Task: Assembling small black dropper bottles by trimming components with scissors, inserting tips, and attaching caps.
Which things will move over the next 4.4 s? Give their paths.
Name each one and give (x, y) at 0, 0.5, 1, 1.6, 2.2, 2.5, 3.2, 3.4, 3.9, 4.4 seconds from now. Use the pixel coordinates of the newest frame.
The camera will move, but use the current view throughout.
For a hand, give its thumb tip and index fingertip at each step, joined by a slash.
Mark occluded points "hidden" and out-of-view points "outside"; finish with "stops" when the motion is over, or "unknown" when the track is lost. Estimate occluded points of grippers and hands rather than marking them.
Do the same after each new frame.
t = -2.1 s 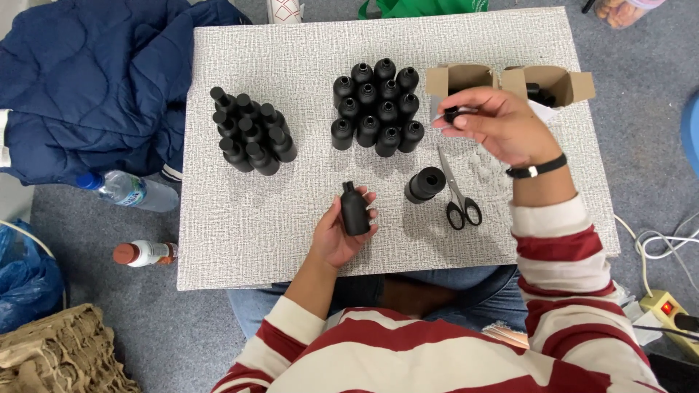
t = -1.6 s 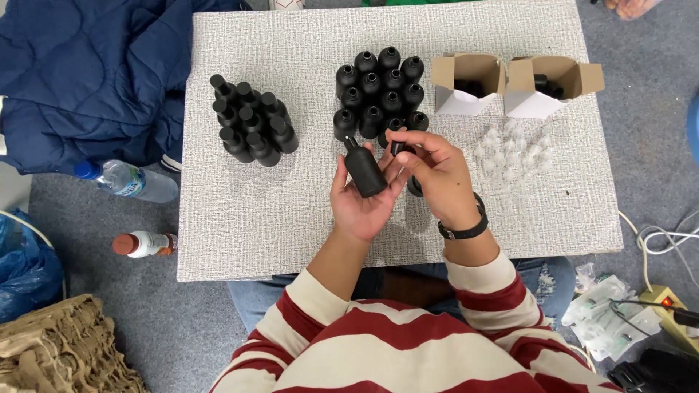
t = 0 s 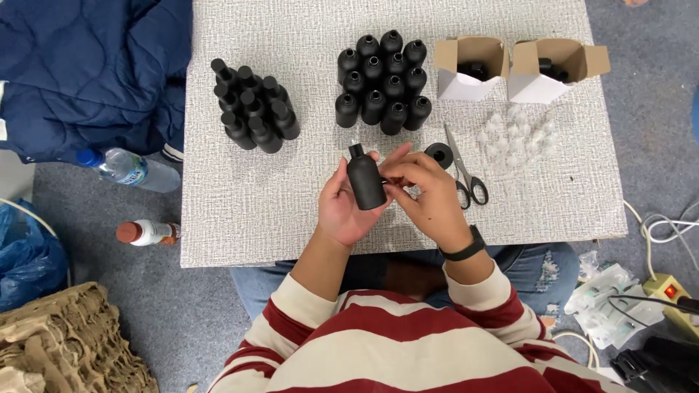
black bottle: (365, 180) (368, 184) (356, 193) (356, 184) (361, 188) (363, 189) stops
black spray pump tip: (388, 180) (417, 165) (429, 173) (418, 168) (421, 172) (420, 177) (420, 179) (420, 180) (419, 180) (413, 180)
left hand: (341, 157)/(375, 151) (373, 204)/(362, 152) (371, 210)/(361, 170) (369, 202)/(345, 169) (372, 208)/(350, 171) (373, 210)/(353, 173) (377, 208)/(358, 175) stops
right hand: (385, 184)/(382, 172) (431, 166)/(419, 153) (440, 171)/(427, 153) (434, 172)/(424, 156) (435, 174)/(422, 160) (435, 176)/(425, 164) (433, 180)/(428, 167) (432, 181)/(427, 169) (430, 182)/(427, 171) (422, 181)/(421, 171)

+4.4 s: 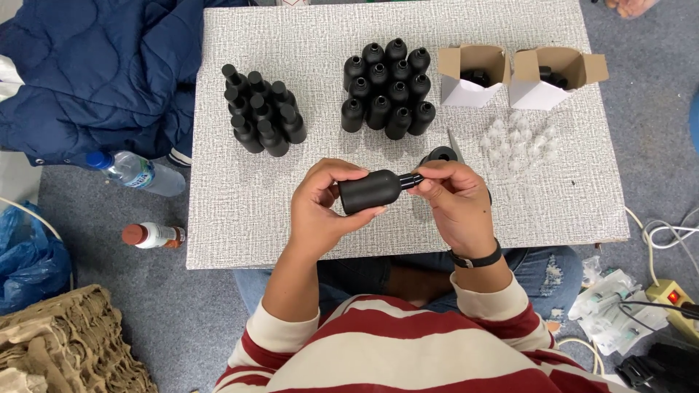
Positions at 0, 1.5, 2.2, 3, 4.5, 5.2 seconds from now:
black bottle: (370, 191) (373, 207) (373, 210) (381, 203) (407, 185) (404, 188)
black spray pump tip: (415, 179) (403, 183) (402, 190) (408, 181) (418, 146) (411, 147)
left hand: (382, 208)/(363, 175) (374, 212)/(376, 199) (375, 216)/(377, 203) (393, 218)/(384, 188) (382, 204)/(397, 188) (389, 205)/(398, 185)
right hand: (424, 180)/(423, 171) (416, 188)/(409, 175) (410, 195)/(407, 184) (416, 185)/(413, 166) (414, 196)/(425, 143) (426, 187)/(410, 163)

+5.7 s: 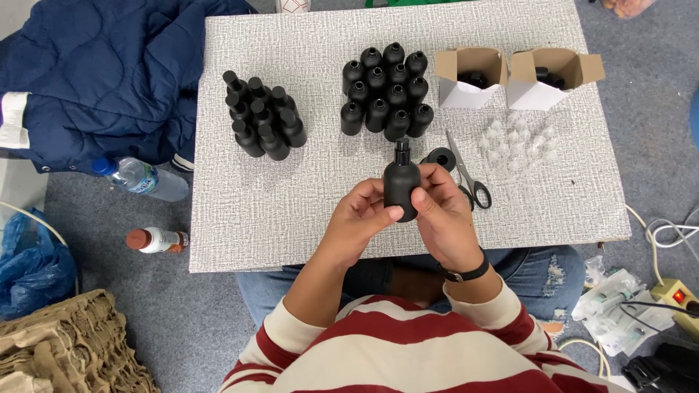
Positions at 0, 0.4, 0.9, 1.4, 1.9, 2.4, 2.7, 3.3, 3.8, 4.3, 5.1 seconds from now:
black bottle: (401, 189) (405, 190) (403, 191) (408, 190) (406, 191) (404, 196) (388, 212) (378, 190) (380, 194) stops
black spray pump tip: (402, 151) (413, 152) (408, 151) (414, 150) (414, 150) (410, 159) (379, 180) (384, 185) stops
left hand: (398, 213)/(395, 191) (390, 204)/(397, 184) (394, 207)/(397, 189) (403, 216)/(398, 186) (388, 201)/(398, 183) (391, 207)/(400, 187) (398, 227)/(394, 192) (396, 202)/(388, 173) (397, 202)/(390, 176) stops
right hand: (418, 188)/(408, 173) (419, 186)/(402, 170) (421, 188)/(409, 173) (418, 192)/(417, 171) (421, 187)/(411, 169) (419, 191)/(418, 165) (390, 205)/(393, 185) (573, 64)/(576, 55) (551, 90)/(536, 75) (552, 80)/(543, 78) (554, 85)/(556, 71)

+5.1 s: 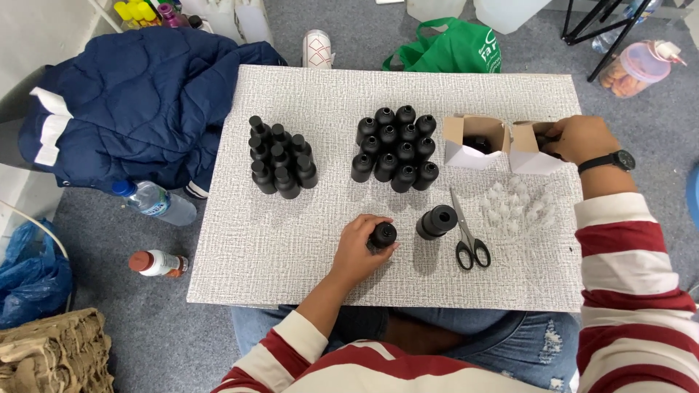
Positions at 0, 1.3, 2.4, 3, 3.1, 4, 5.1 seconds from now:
black bottle: (381, 237) (380, 236) (364, 237) (366, 251) (366, 252) (376, 274) (386, 280)
black spray pump tip: (387, 231) (384, 231) (377, 218) (396, 248) (395, 250) (404, 277) hidden
black cylindrical cap: hidden (589, 123) (431, 215) (414, 249) (410, 252) (421, 280) (422, 282)
left hand: (396, 248)/(391, 224) (394, 246)/(389, 223) (373, 241)/(377, 222) (383, 270)/(373, 246) (382, 271)/(372, 247) (391, 297)/(375, 271) (399, 304)/(387, 276)
right hand: (551, 151)/(552, 138) (577, 129)/(593, 115) (436, 222)/(436, 202) (417, 256)/(415, 241) (416, 263)/(412, 247) (425, 283)/(413, 260) (414, 289)/(414, 262)

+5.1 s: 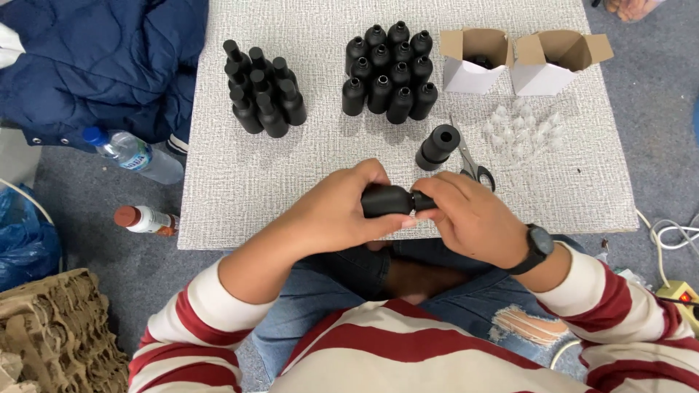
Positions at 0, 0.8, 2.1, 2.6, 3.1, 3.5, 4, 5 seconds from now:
black bottle: (387, 201) (398, 230) (415, 194) (409, 159) (405, 162) (417, 157) (414, 149) (413, 157)
black cylindrical cap: (425, 201) (446, 215) (455, 178) (409, 114) (402, 117) (417, 111) (405, 101) (403, 116)
left hand: (401, 222)/(387, 199) (411, 220)/(410, 244) (432, 214)/(417, 168) (394, 161)/(413, 116) (403, 160)/(394, 118) (417, 178)/(405, 127) (398, 165)/(393, 133) (411, 169)/(409, 130)
right hand: (417, 208)/(415, 181) (456, 174)/(457, 216) (470, 133)/(470, 189) (420, 183)/(438, 124) (423, 186)/(424, 148) (416, 188)/(437, 139) (439, 171)/(441, 135) (409, 187)/(428, 150)

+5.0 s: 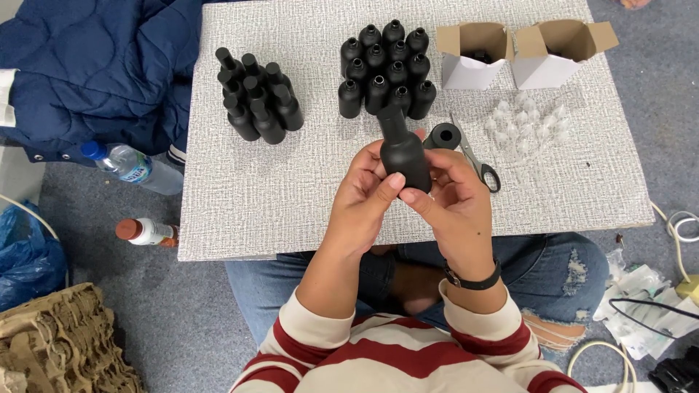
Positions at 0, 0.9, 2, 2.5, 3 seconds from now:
black bottle: (405, 162) (427, 169) (449, 198) (439, 197) (423, 185)
black cylindrical cap: (392, 121) (382, 164) (412, 223) (402, 218) (378, 185)
left hand: (403, 173)/(400, 135) (380, 175)/(378, 155) (415, 209)/(429, 228) (410, 208)/(416, 228) (392, 186)/(392, 194)
right hand: (402, 192)/(420, 154) (461, 164)/(438, 145) (467, 168)/(453, 176) (458, 166)/(436, 170) (450, 168)/(430, 144)

